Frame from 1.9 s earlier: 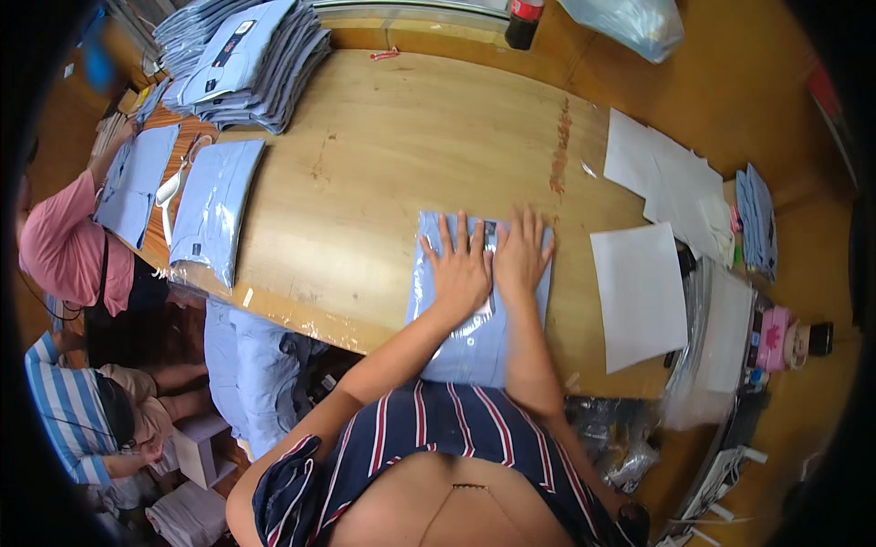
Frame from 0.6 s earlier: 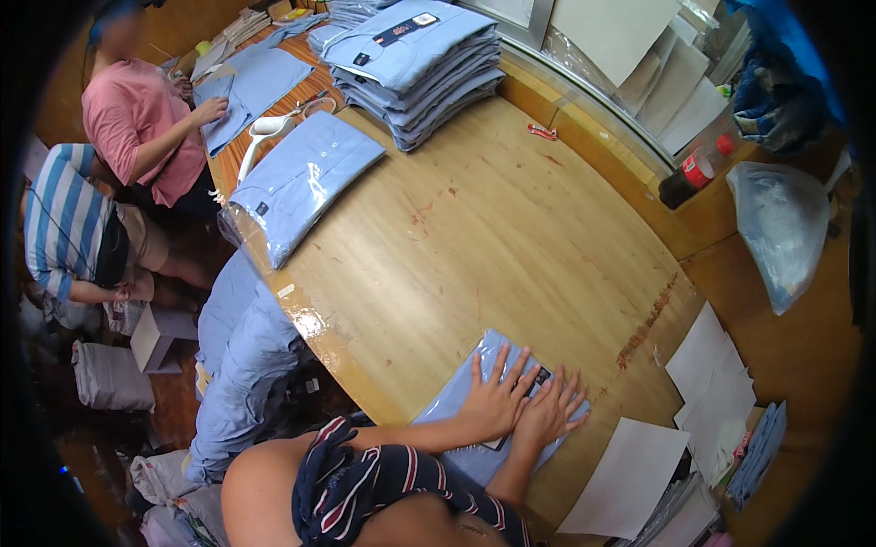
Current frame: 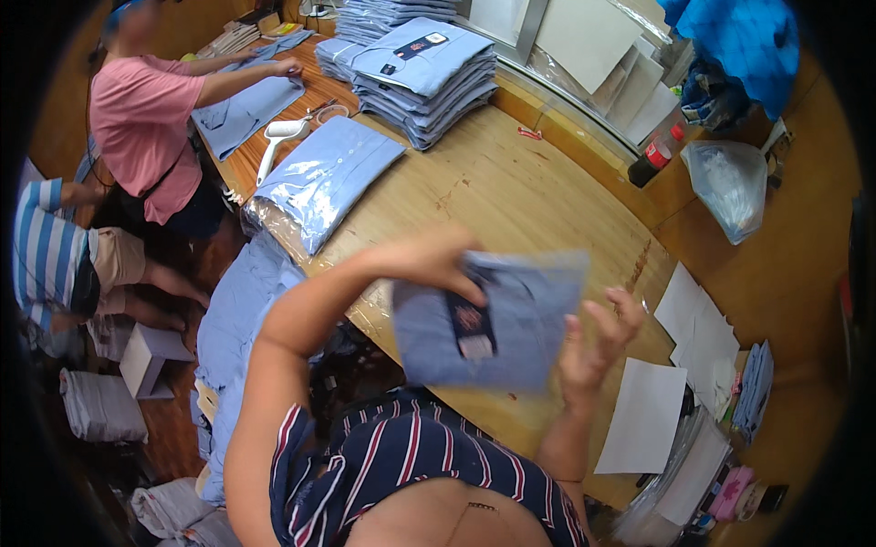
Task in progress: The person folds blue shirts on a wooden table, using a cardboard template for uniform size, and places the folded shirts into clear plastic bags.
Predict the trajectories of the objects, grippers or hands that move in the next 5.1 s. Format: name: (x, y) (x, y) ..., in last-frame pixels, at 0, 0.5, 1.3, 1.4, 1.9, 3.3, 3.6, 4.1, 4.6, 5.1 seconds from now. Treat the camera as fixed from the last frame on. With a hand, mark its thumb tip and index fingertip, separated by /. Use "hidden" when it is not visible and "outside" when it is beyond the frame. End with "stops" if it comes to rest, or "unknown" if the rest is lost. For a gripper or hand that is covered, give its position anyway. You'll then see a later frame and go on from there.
folded blue shirt in clear plastic bag: (486, 321) (316, 167) hidden hidden hidden (322, 176) stops
blue long-sleeved shirt with hang tag: hidden hidden outside outside outside (439, 300) (440, 298) (551, 344) (553, 329) (531, 349)
white and tan cardboard template: (642, 417) (642, 417) (642, 417) (642, 417) (642, 417) (659, 393) (712, 357) stops
left hand: (478, 307)/(475, 270) (291, 192)/(282, 202) (608, 393)/(631, 368) (588, 481)/(618, 475) (471, 514)/(500, 523) (477, 148)/(481, 140) (478, 160)/(478, 151) (567, 160)/(588, 126) (396, 277)/(387, 246) (422, 325)/(425, 297)
right hand: (578, 315)/(588, 303) (591, 448)/(601, 436) outside outside outside (671, 441)/(674, 438) (602, 398)/(609, 390) (705, 442)/(711, 433) (657, 215)/(667, 190) (627, 405)/(641, 398)

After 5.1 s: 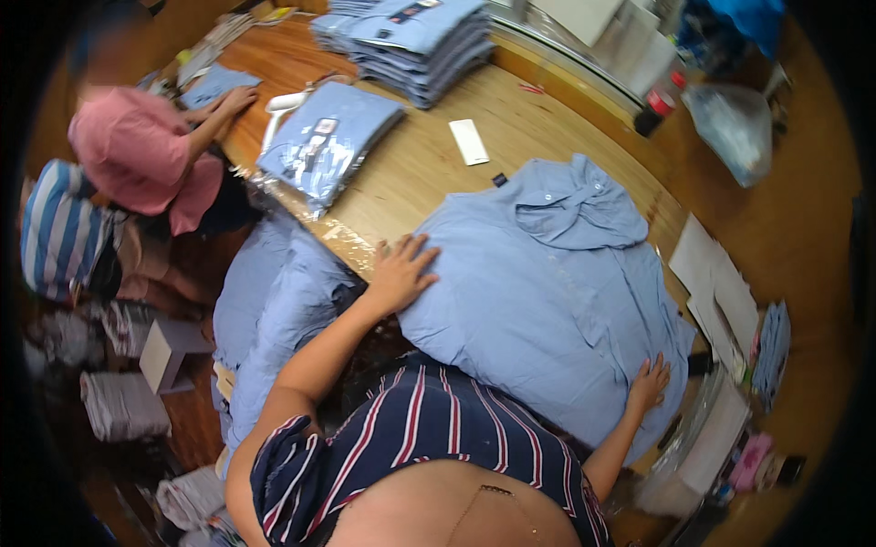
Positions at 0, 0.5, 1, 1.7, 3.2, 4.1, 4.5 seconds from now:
blue long-sleeved shirt with hang tag: (547, 301) (559, 308) (557, 309) (564, 308) (560, 310) (565, 315) (569, 316)
black thread snips: (668, 432) (668, 432) (668, 432) (674, 423) (583, 323) (601, 327) (560, 321)
left hand: (435, 278)/(436, 249) (471, 256)/(479, 246) (509, 197)/(513, 174) (520, 302)/(522, 294) (536, 304)/(538, 301) (552, 301)/(552, 299) (547, 294)/(545, 294)
right hand: (648, 363)/(661, 356) (514, 287)/(514, 264) (533, 312)/(527, 300) (668, 427)/(676, 429) (564, 323)/(567, 319) (578, 329)/(580, 329) (537, 324)/(547, 323)

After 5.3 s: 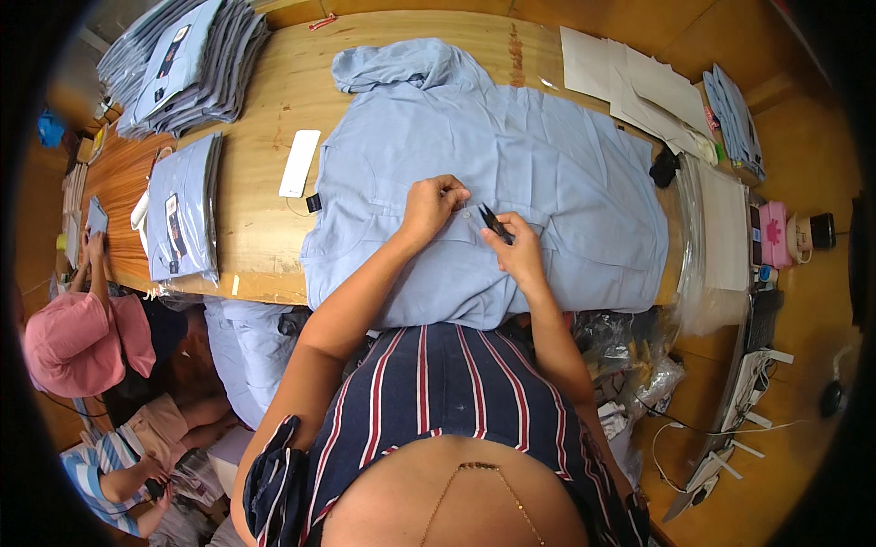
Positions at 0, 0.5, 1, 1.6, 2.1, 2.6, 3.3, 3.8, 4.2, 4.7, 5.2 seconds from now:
black thread snips: (495, 226) (533, 218) (721, 211) stops
left hand: (465, 193)/(462, 195) (449, 196)/(441, 195) (351, 241)/(352, 230) (374, 233)/(374, 215) (374, 225)/(370, 220) (371, 227)/(373, 218) (399, 210)/(399, 198) (374, 207)/(369, 200) (373, 199)/(368, 190) (380, 149)/(358, 127) (374, 137)/(346, 130)
right hand: (482, 230)/(493, 226) (516, 219)/(522, 210) (686, 185)/(698, 174) (416, 230)/(404, 214) (410, 225)/(407, 214) (402, 224)/(404, 218) (416, 224)/(420, 217) (431, 212)/(436, 200) (431, 209)/(438, 200) (587, 206)/(608, 192) (606, 181)/(628, 181)

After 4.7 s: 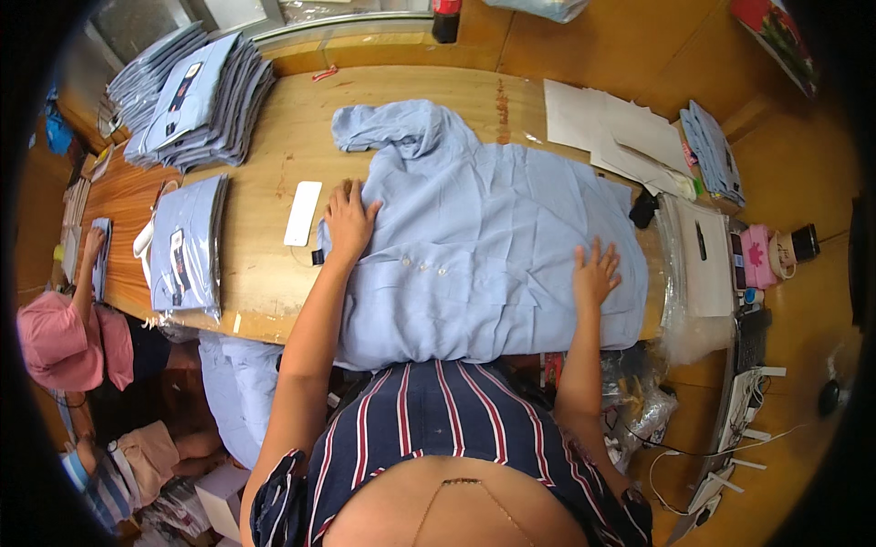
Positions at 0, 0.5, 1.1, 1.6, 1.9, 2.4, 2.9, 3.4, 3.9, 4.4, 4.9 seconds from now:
blue long-sleeved shirt with hang tag: (482, 253) (476, 252) (469, 185) (454, 102) (432, 190) (412, 214) (426, 234) (439, 240) (456, 219) (436, 236) (436, 236)
white and tan cardboard template: (645, 133) (645, 133) (645, 133) (645, 133) (645, 133) (645, 133) (645, 133) (645, 133) (645, 133) (648, 90) (363, 240)
left hand: (376, 203)/(356, 181) (370, 190)/(345, 182) (211, 10)/outside (189, 159)/(187, 168) (319, 240)/(321, 222) (270, 297)/(270, 273) (311, 244)/(291, 221) (255, 212)/(229, 203) (308, 182)/(298, 163) (431, 215)/(415, 184) (316, 267)/(313, 269)
right hand: (569, 252)/(588, 237) (586, 227)/(608, 225) (721, 96)/(723, 71) (711, 216)/(707, 225) (614, 283)/(612, 274) (577, 285)/(591, 276) (579, 261)/(593, 238) (590, 272)/(599, 257) (594, 162)/(596, 150) (683, 134)/(691, 139) (447, 270)/(451, 252)

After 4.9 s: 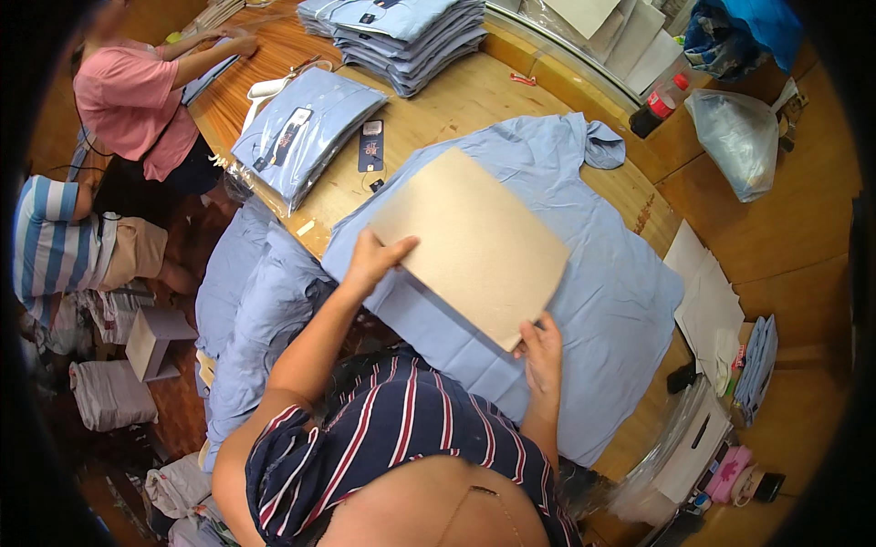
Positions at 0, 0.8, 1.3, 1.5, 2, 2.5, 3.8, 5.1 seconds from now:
blue long-sleeved shirt with hang tag: (534, 294) (534, 294) (523, 302) (528, 298) (522, 297) (522, 297) (516, 317) (530, 322)
white and tan cardboard template: (469, 246) (430, 248) (438, 246) (448, 243) (455, 245) (454, 239) (423, 257) (423, 257)
left hand: (418, 240)/(410, 238) (403, 276)/(396, 248) (414, 275)/(405, 249) (428, 273)/(419, 247) (433, 282)/(429, 252) (423, 278)/(419, 250) (375, 283)/(409, 242) (376, 238)/(423, 216)
right hand: (520, 323)/(531, 310) (462, 313)/(503, 291) (641, 302)/(657, 296) (646, 291)/(659, 284) (521, 279)/(535, 254) (515, 279)/(529, 249) (633, 434)/(638, 428) (374, 420)/(376, 402)

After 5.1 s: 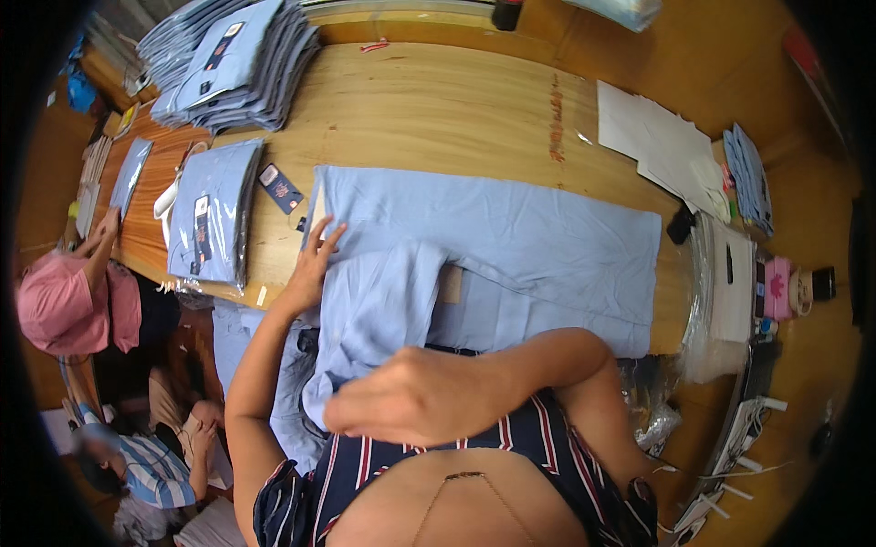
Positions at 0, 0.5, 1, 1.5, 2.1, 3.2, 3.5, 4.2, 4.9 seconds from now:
blue long-sleeved shirt with hang tag: (479, 260) (485, 265) (480, 271) (503, 279) (501, 235) (469, 233) (449, 229) (448, 219) (494, 233)
left hand: (321, 271)/(343, 227) (356, 218)/(356, 178) (351, 338)/(346, 332) (287, 298)/(289, 261) (335, 155)/(330, 135) (404, 315)/(410, 306) (295, 260)/(293, 254) (325, 235)/(314, 219) (337, 239)/(327, 204)
right hand: (374, 436)/(361, 420) (589, 239)/(596, 220) (608, 363)/(614, 349) (683, 335)/(690, 318) (638, 243)/(652, 222) (369, 278)/(352, 256) (399, 95)/(404, 96) (471, 48)/(467, 38) (614, 232)/(610, 228)

